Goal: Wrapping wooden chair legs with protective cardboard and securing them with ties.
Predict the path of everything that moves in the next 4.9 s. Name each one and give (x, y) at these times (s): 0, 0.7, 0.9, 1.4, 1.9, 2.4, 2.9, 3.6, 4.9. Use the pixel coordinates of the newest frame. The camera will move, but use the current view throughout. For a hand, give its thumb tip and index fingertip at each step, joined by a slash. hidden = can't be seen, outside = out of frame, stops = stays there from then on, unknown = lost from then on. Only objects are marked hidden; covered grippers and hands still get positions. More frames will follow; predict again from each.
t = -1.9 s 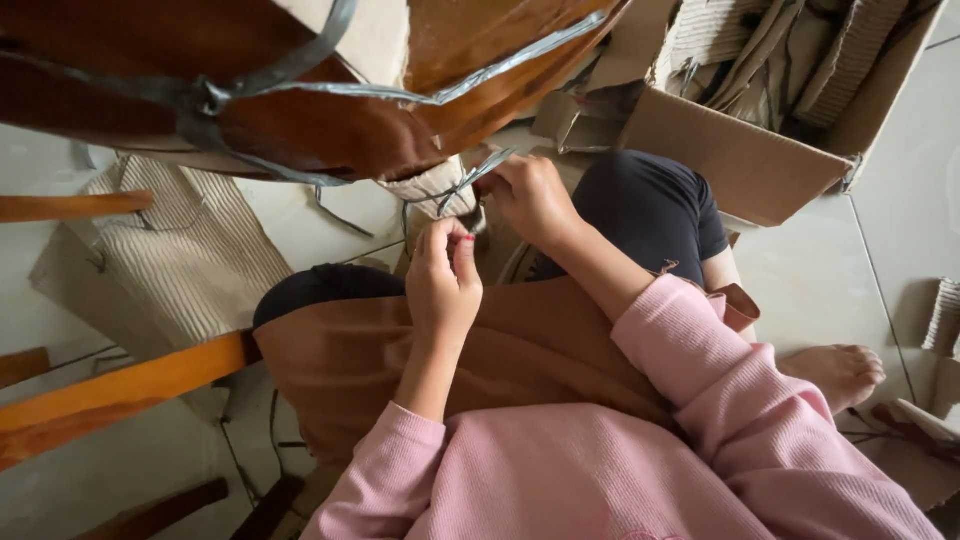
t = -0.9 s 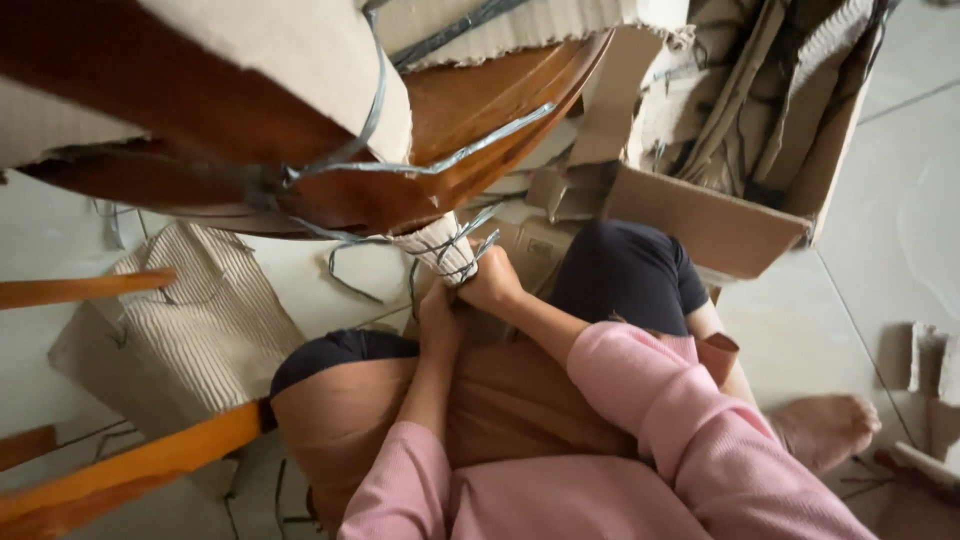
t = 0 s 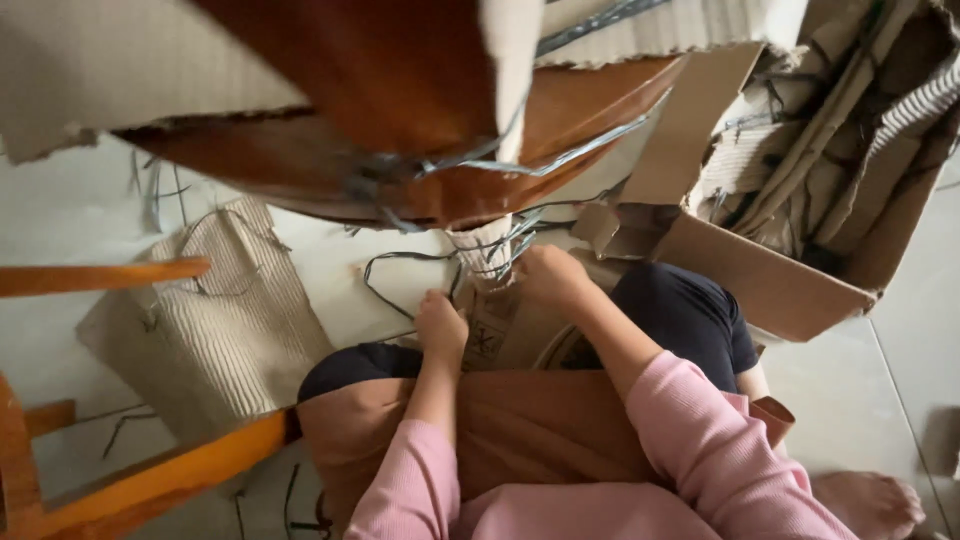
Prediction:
dark plastic tie: (393, 261) (494, 345) (509, 317) (539, 226) (463, 247) (479, 291) (494, 320) (497, 318) (502, 312)
left hand: (462, 311)/(438, 300) (483, 348)/(488, 348) (463, 332)/(470, 332) (431, 295)/(433, 287) (437, 247)/(432, 249) (469, 301)/(469, 309) (498, 306)/(496, 304) (508, 316)/(507, 317) (497, 315)/(498, 312)
right hand: (504, 282)/(522, 272) (505, 346)/(488, 331) (543, 313)/(534, 306) (574, 230)/(575, 217) (511, 248)/(497, 244) (521, 292)/(530, 293) (518, 354)/(512, 356) (500, 324)/(508, 300) (507, 316)/(511, 304)

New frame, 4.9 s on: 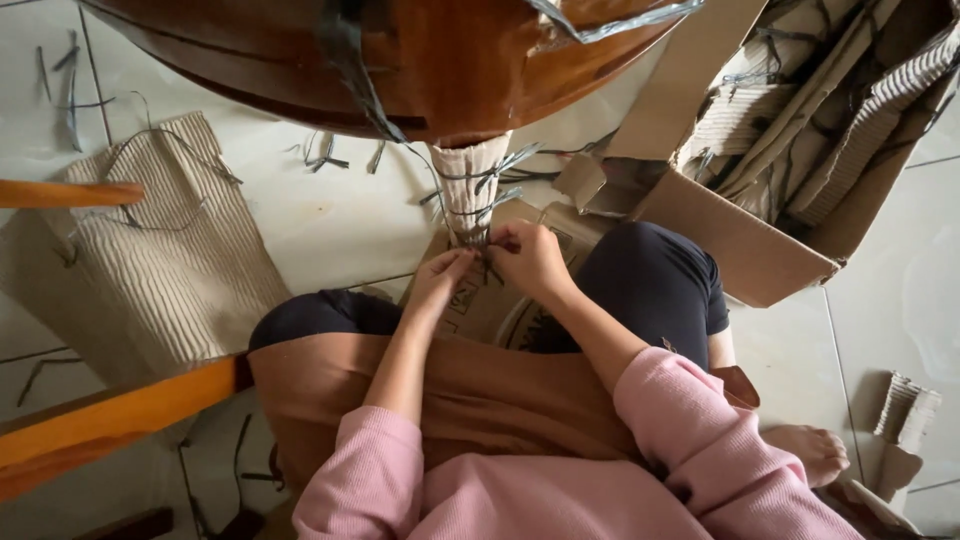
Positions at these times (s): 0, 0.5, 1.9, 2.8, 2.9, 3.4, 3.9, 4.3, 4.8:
dark plastic tie: (482, 251) (480, 245) (469, 233) (484, 219) (486, 219) (488, 220) (489, 232) (492, 239) (484, 230)
left hand: (472, 257)/(473, 255) (482, 258)/(482, 261) (407, 244)/(424, 262) (467, 229)/(452, 255) (476, 235)/(490, 239) (480, 230)/(487, 227) (489, 232)/(483, 227) stops
right hand: (486, 256)/(490, 244) (490, 246)/(493, 232) (507, 218)/(500, 220) (526, 203)/(519, 195) (528, 205)/(526, 198) (537, 211)/(539, 224) (521, 278)/(517, 289) (507, 292)/(500, 300) (517, 239)/(523, 247)

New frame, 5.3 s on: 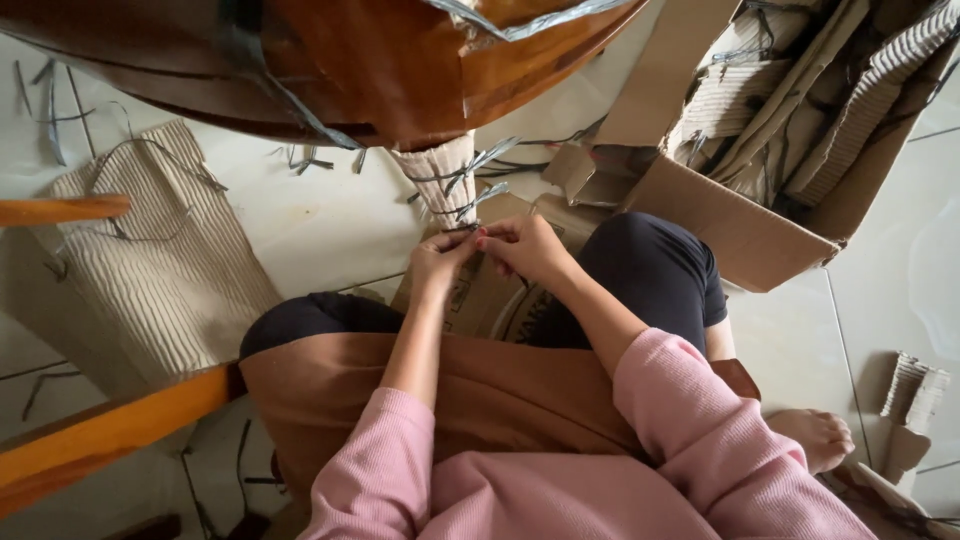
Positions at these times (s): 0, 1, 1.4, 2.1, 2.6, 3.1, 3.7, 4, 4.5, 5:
wooden chair with cardboard padding: (338, 48) (338, 48) (338, 48) (338, 48) (338, 48) (338, 48) (338, 48) outside outside outside
left hand: (483, 235)/(472, 233) (474, 239)/(474, 247) (473, 238)/(465, 239) (470, 238)/(471, 229) (449, 240)/(448, 236) (448, 244)/(446, 239) (195, 89)/(226, 53) (128, 8)/outside (231, 85)/(235, 59) (430, 174)/(395, 131)
right hand: (483, 245)/(481, 238) (491, 234)/(478, 227) (481, 228)/(484, 211) (489, 235)/(485, 214) (492, 212)/(488, 214) (503, 189)/(497, 193) (415, 180)/(499, 57) (413, 168)/(462, 114) (461, 150)/(498, 121) (542, 120)/(577, 95)

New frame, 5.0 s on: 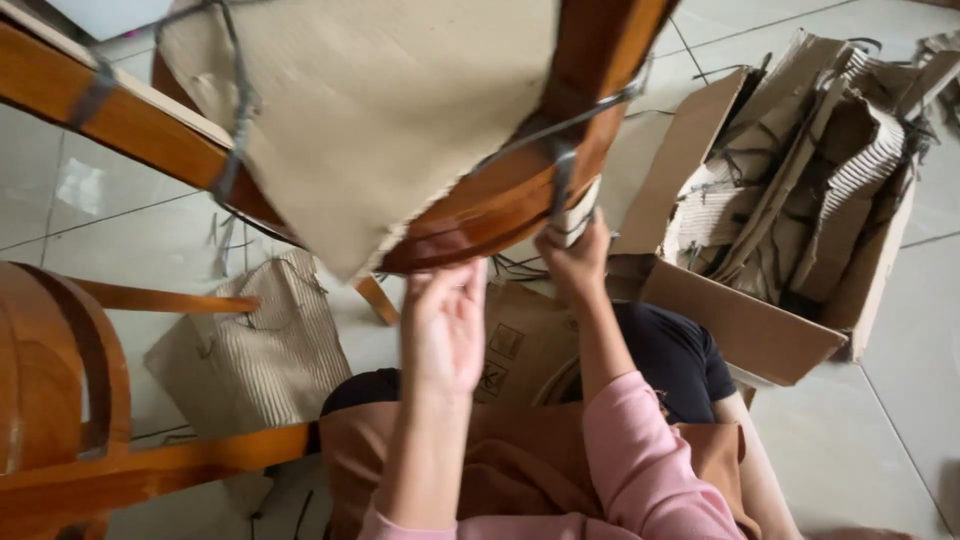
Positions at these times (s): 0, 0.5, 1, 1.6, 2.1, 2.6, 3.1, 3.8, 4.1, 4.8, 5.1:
wooden chair with cardboard padding: (390, 98) (386, 102) (386, 86) (408, 58) (403, 98) (357, 135) (364, 149) (377, 256) stops
bunch of dark plastic ties: hidden hidden hidden hidden hidden hidden hidden (558, 261) (558, 261) (558, 261) (573, 273)
left hand: (461, 276)/(439, 251) (506, 287)/(473, 223) (296, 229)/(302, 208) (377, 251)/(363, 233) (481, 286)/(459, 311) (473, 317)/(455, 308) (487, 344)/(472, 318) (579, 398)/(584, 368) (585, 351)/(588, 348) (555, 306)/(523, 285) (574, 313)/(564, 311)
right hand: (542, 236)/(564, 220) (552, 194)/(589, 176) (442, 258)/(420, 263) (529, 219)/(504, 245) (605, 194)/(565, 222) (570, 178)/(550, 212) (534, 250)/(527, 274) (593, 370)/(581, 359) (599, 375)/(586, 343) (581, 374)/(580, 352) (578, 371)/(580, 352)

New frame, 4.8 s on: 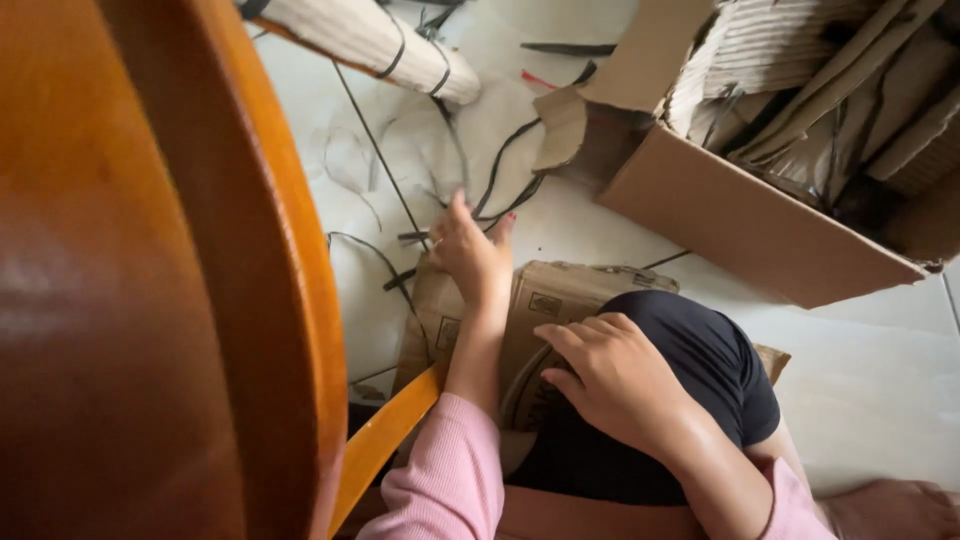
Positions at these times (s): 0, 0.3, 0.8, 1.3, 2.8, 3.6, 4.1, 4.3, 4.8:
open cardboard box of scraps: (795, 127) (795, 127) (795, 127) (883, 85) outside stops
bunch of dark plastic ties: (502, 187) (525, 216) (768, 299) (832, 333) (678, 413) (378, 462) hidden hidden hidden
corrugated cardboard strip: hidden hidden hidden hidden (912, 235) outside (360, 447) (342, 439) (291, 509)
left hand: (514, 219)/(463, 192) (539, 243)/(526, 237) (650, 338)/(661, 313) (708, 357)/(710, 324) (605, 454)/(594, 438) (373, 488)/(291, 456) (416, 472)/(375, 461) (378, 470)/(345, 470) (306, 523)/(266, 518)
right hand: (543, 376)/(543, 330) (538, 373)/(542, 334) (774, 311)/(796, 273) (839, 284)/(862, 280) (912, 376)/outside outside (437, 491)/(417, 369) (575, 450)/(583, 369) (555, 314)/(549, 310)

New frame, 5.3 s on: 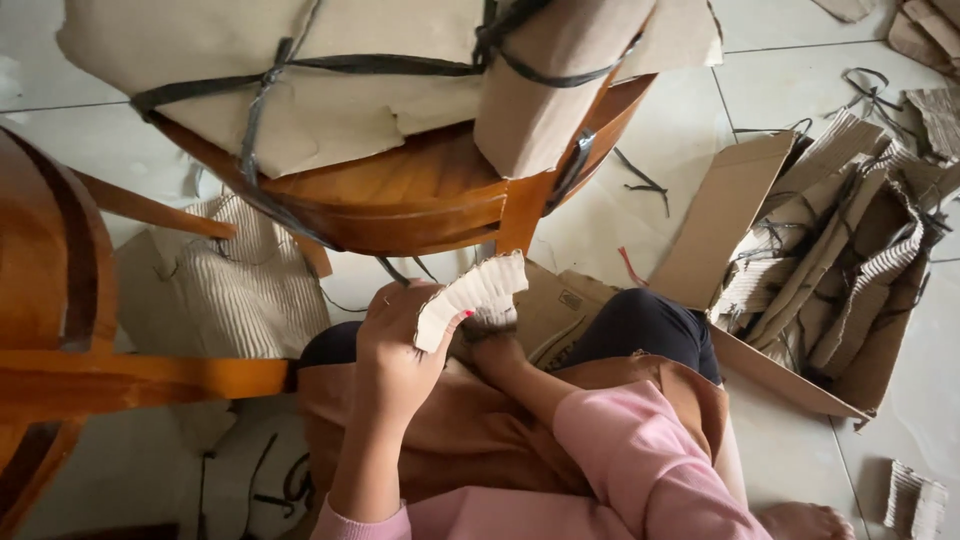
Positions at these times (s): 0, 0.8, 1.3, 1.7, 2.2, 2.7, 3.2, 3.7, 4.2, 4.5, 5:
corrugated cardboard strip: (474, 297) (498, 276) (523, 244) (524, 246) (525, 268) (528, 295) (520, 262) (515, 262) (519, 257) stops
dark plastic tie: hidden (580, 242) (589, 237) (600, 260) (575, 234) (555, 235) (564, 215) (576, 216) (570, 223) (544, 237) (540, 252)
left hand: (475, 301)/(463, 299) (487, 283)/(470, 271) (519, 255)/(494, 246) (512, 276)/(463, 271) (523, 298)/(514, 240) (518, 307)/(518, 285) (504, 263)/(496, 256) (492, 247)/(445, 224) (527, 255)/(520, 268) (519, 256)/(534, 250) (529, 259)/(529, 252)
right hand: (479, 352)/(483, 354) (585, 257)/(584, 246) (543, 251)/(572, 216) (563, 247)/(555, 255) (564, 256)/(548, 260) (567, 264)/(549, 270) (550, 237)/(554, 232) (552, 218)/(582, 200) (584, 230)/(573, 204) (564, 289)/(529, 267) (541, 291)/(523, 292)

